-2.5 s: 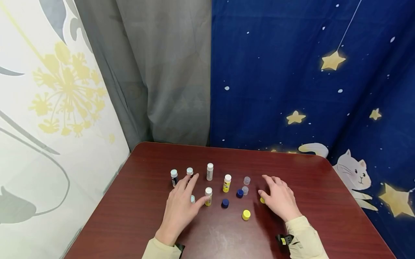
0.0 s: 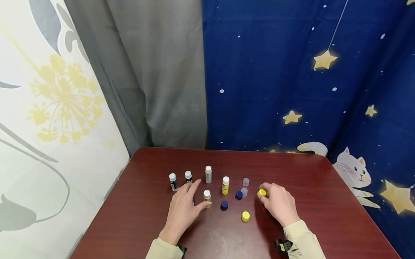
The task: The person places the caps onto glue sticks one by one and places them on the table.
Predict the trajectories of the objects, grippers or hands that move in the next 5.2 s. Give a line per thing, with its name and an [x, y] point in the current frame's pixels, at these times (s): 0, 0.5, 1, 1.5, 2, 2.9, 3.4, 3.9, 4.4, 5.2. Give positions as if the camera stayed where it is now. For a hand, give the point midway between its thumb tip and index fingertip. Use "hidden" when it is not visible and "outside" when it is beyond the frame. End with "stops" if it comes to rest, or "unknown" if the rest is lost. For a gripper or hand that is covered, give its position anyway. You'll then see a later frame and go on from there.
yellow glue stick cap: [262, 194] [264, 188] [266, 189] [267, 190] [268, 192] [269, 193] [269, 194] [269, 195] [271, 193] [271, 186]
yellow glue stick: [207, 199] [207, 199] [207, 199] [207, 199] [207, 199] [207, 199] [206, 191] [205, 184] [206, 182] [207, 186]
left hand: [202, 193] [203, 192] [206, 193] [206, 197] [207, 197] [207, 197] [205, 191] [207, 184] [208, 181] [210, 185]
right hand: [256, 193] [258, 189] [260, 189] [261, 190] [261, 192] [262, 194] [262, 194] [262, 195] [263, 193] [262, 185]

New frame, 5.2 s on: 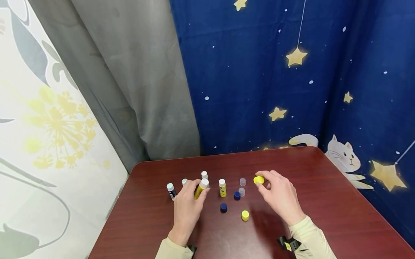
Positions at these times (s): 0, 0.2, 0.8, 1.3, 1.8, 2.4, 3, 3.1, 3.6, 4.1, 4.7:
yellow glue stick cap: [259, 180] [258, 178] [255, 175] [253, 173] [251, 173] [246, 174] [243, 176] [242, 176] [239, 179] [233, 182] [229, 185]
yellow glue stick: [201, 189] [201, 189] [202, 188] [203, 189] [204, 189] [207, 187] [206, 188] [207, 188] [206, 189] [208, 192] [212, 192]
left hand: [202, 187] [203, 187] [203, 186] [203, 187] [204, 187] [206, 188] [205, 188] [205, 188] [205, 189] [206, 191] [210, 192]
right hand: [253, 181] [252, 178] [250, 175] [247, 174] [245, 174] [240, 176] [237, 178] [236, 178] [233, 181] [227, 184] [223, 187]

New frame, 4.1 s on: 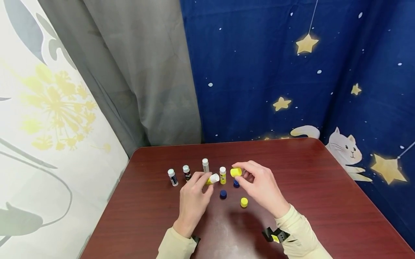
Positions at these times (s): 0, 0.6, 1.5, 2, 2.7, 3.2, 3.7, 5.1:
yellow glue stick cap: [236, 172] [232, 174] [227, 178] [227, 179] stops
left hand: [209, 179] [213, 180] [215, 182] [216, 182] [217, 183] stops
right hand: [230, 173] [226, 176] [221, 179] [221, 181] stops

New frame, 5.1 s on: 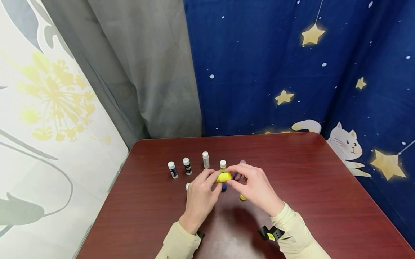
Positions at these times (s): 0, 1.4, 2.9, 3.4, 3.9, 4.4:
yellow glue stick cap: [226, 177] [223, 179] [222, 180] [222, 175] [229, 169] [247, 156]
yellow glue stick: hidden [218, 181] [216, 183] [214, 181] [219, 174] [238, 161]
right hand: [222, 178] [220, 180] [217, 180] [215, 177] [223, 171] [242, 157]

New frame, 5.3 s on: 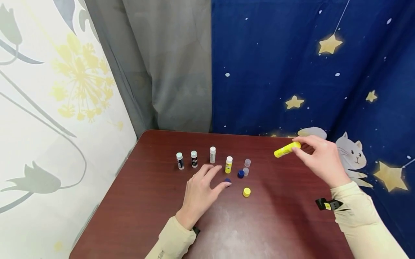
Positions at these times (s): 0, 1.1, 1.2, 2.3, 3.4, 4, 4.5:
yellow glue stick cap: [296, 146] [329, 146] [331, 147] [345, 163] [342, 166] stops
yellow glue stick: [285, 150] [321, 150] [324, 152] [340, 168] [338, 172] stops
right hand: [290, 146] [323, 145] [326, 146] [339, 161] [337, 164] [336, 161] [332, 153]

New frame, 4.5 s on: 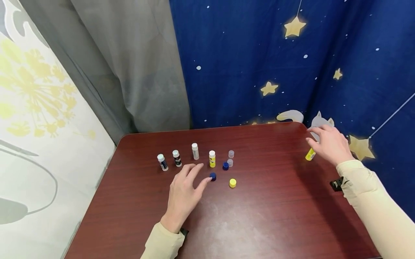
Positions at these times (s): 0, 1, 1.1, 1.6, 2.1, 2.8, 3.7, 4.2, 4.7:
yellow glue stick cap: [233, 183] [233, 183] [233, 183] [233, 183] [233, 183] [233, 183] [232, 181] [233, 180] [237, 172]
right hand: [305, 135] [258, 149] [252, 154] [243, 171] [241, 179] [237, 172] [225, 183] [227, 180] [231, 173]

